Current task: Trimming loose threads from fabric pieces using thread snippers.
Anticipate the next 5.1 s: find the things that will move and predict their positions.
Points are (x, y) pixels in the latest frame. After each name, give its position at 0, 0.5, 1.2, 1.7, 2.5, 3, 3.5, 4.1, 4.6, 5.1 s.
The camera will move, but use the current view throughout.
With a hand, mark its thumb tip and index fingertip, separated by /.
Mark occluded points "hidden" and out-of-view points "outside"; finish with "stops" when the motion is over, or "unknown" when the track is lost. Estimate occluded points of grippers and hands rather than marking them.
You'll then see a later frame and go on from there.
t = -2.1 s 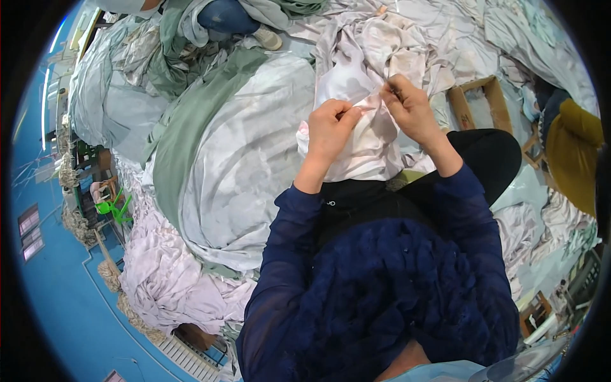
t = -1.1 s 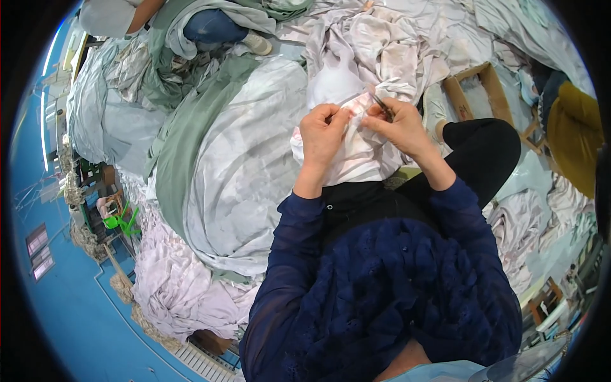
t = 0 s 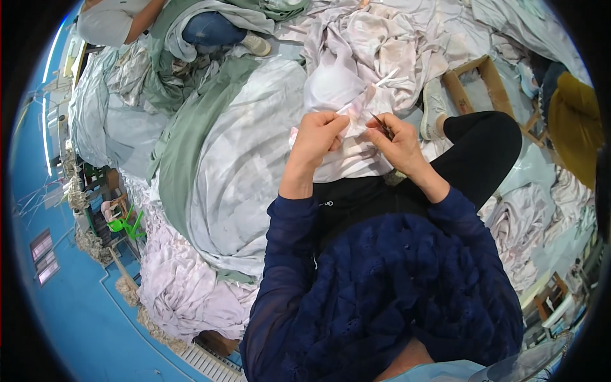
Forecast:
black thread snippers: (384, 127) (378, 133) (373, 141) (406, 126) (378, 134) (377, 108) (359, 111) (332, 84) (326, 134) (317, 138)
white fabric piece with pink print: (351, 132) (350, 136) (350, 137) (353, 138) (352, 141) (350, 140) (354, 145) (335, 133) (333, 124) (336, 122)
left hand: (347, 119)/(344, 132) (349, 139)/(350, 142) (349, 139)/(350, 142) (348, 137)/(347, 141) (349, 137)/(348, 142) (346, 138)/(347, 137) (352, 132)/(350, 116) (291, 118)/(291, 121) (279, 118)/(284, 125) (268, 117)/(277, 125)
right hand: (368, 133)/(370, 127) (362, 141)/(365, 139) (363, 144)/(369, 145) (389, 126)/(392, 131) (363, 141)/(367, 140) (362, 120)/(367, 125) (344, 121)/(350, 125) (319, 99)/(326, 101) (321, 141)/(318, 129) (317, 147)/(315, 133)

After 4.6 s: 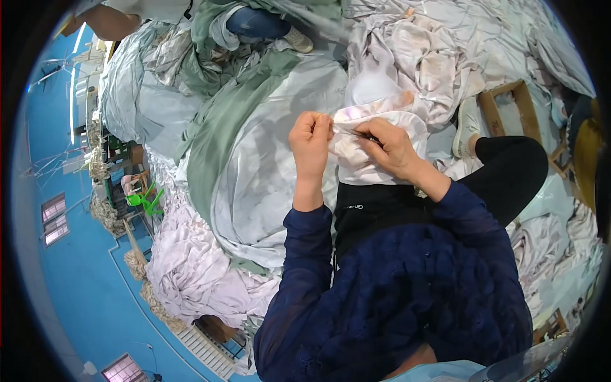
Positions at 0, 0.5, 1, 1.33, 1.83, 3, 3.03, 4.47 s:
black thread snippers: (369, 138) (361, 140) (360, 129) (356, 125) (352, 126) (438, 163) (456, 163) (545, 104)
white fabric piece with pink print: (376, 129) (380, 127) (375, 129) (375, 129) (376, 130) (381, 125) (381, 125) (389, 135)
left hand: (325, 115)/(329, 123) (315, 112)/(323, 121) (312, 115)/(320, 124) (315, 117)/(324, 126) (325, 121)/(332, 131) (409, 155)/(418, 154) (409, 154)/(418, 154) (366, 127)/(361, 122)
right hand: (364, 143)/(362, 132) (360, 149)/(359, 135) (361, 136)/(361, 122) (357, 129)/(358, 117) (357, 132)/(357, 123) (450, 158)/(441, 148) (460, 156)/(450, 147) (535, 98)/(534, 100)

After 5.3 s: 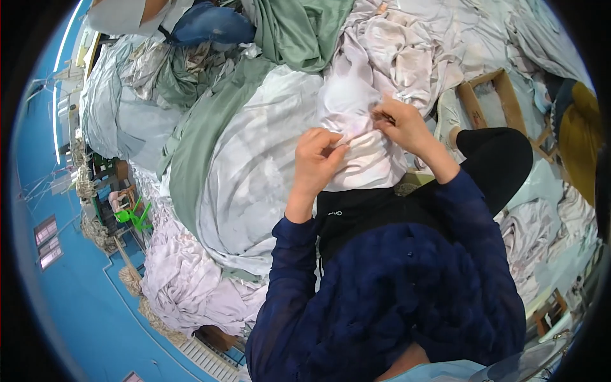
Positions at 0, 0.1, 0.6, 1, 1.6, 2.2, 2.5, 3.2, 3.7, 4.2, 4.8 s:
black thread snippers: (386, 117) (389, 120) (422, 119) hidden hidden (556, 123) (534, 123) (402, 124) (417, 118) (481, 100) (428, 117)
white fabric piece with pink print: (361, 138) (360, 140) (367, 145) (461, 139) (378, 195) (405, 129) (407, 122) (399, 123) (400, 122) (406, 123) (410, 119)
left hand: (345, 148)/(339, 143) (344, 150)/(339, 145) (356, 154)/(351, 123) (334, 157)/(332, 137) (212, 274)/(209, 253) (282, 140)/(283, 144) (301, 128)/(292, 116) (376, 133)/(376, 127) (378, 134)/(381, 126) (384, 131)/(385, 124) (406, 131)/(413, 124)
right hand: (378, 123)/(373, 106) (382, 127)/(378, 116) (412, 127)/(413, 126) unknown

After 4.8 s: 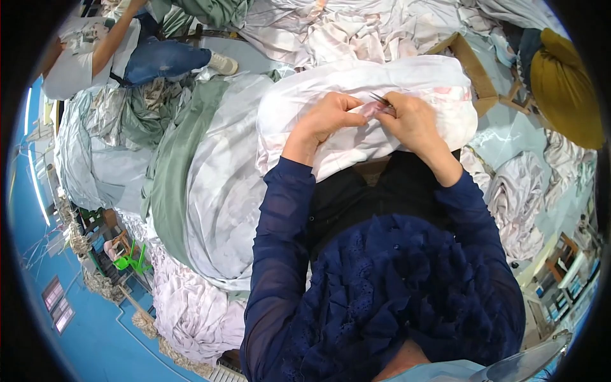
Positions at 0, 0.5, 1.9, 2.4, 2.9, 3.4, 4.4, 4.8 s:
black thread snippers: (384, 102) (441, 99) (524, 77) (454, 110) (421, 116) (423, 116) (418, 122) (433, 123)
white fabric piece with pink print: (366, 109) (365, 108) (379, 106) (377, 104) (380, 107) stops
left hand: (364, 123)/(370, 113) (364, 121)/(369, 111) (381, 109)/(380, 120) (384, 108)/(384, 117) (385, 111)/(388, 119) (388, 117)/(389, 123) (396, 120)/(399, 124) (395, 119)/(397, 124)
right hand: (381, 114)/(388, 107) (425, 97)/(427, 101) (531, 90)/(530, 86) (446, 109)/(445, 99) (405, 123)/(407, 128) (415, 121)/(416, 120) (407, 123)/(411, 117) (421, 118)/(424, 117)

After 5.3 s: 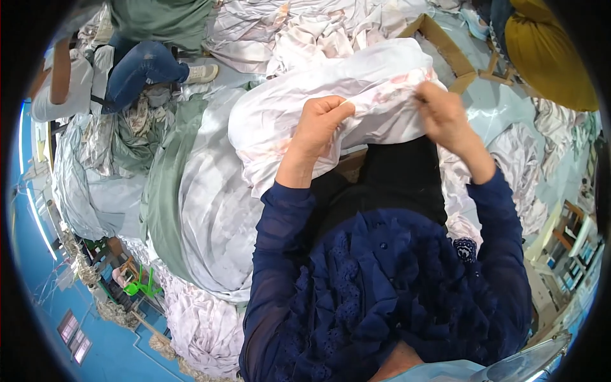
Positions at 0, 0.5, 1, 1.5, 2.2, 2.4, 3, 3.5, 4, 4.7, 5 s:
black thread snippers: (423, 100) (493, 82) (499, 54) (390, 94) (400, 84) (466, 69) (478, 44) (416, 79) (426, 77) (460, 99) (493, 128)
white fabric piece with pink print: (339, 103) (342, 100) (351, 95) (347, 96) (339, 98) (344, 97) (339, 99) (329, 115) (314, 127) (319, 122) (321, 127)
left hand: (352, 107)/(355, 114) (371, 109)/(368, 119) (356, 101)/(354, 111) (355, 100)/(357, 108) (357, 102)/(354, 110) (346, 102)/(344, 110) (332, 107)/(332, 112) (283, 169)/(282, 168) (229, 178)/(228, 178) (239, 172)/(231, 153) (246, 164)/(238, 143)
right hand: (423, 102)/(420, 96) (503, 83)/(499, 76) (499, 63)/(497, 55) (402, 99)/(390, 82) (407, 90)/(405, 85) (463, 66)/(460, 58) (474, 51)/(471, 35) (408, 90)/(399, 71) (420, 88)/(412, 71) (452, 100)/(453, 95) (492, 121)/(493, 115)

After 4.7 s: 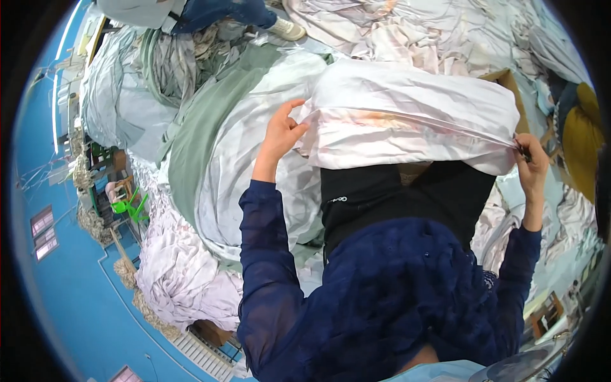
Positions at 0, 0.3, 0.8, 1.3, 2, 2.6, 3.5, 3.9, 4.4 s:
black thread snippers: (524, 153) (541, 187) (531, 191) (524, 193) (464, 181) (489, 184) (529, 191) (517, 197) (474, 197)
white fabric piece with pink print: (411, 117) (414, 121) (418, 131) (425, 133) (429, 133) stops
left hand: (304, 128)/(304, 107) (317, 124)/(319, 100) (302, 160)/(303, 159) (299, 168)/(299, 173) (444, 182)/(443, 185) (445, 182)/(449, 183) (440, 185)/(441, 186) (442, 187)/(443, 188) (442, 188)/(443, 191)
right hand: (518, 151)/(521, 147) (541, 182)/(544, 177) (529, 185)/(532, 182) (523, 187)/(526, 186) (464, 187)/(469, 174) (475, 186)/(476, 189) (515, 186)/(512, 190) (506, 194)/(506, 191) (468, 201)/(474, 189)

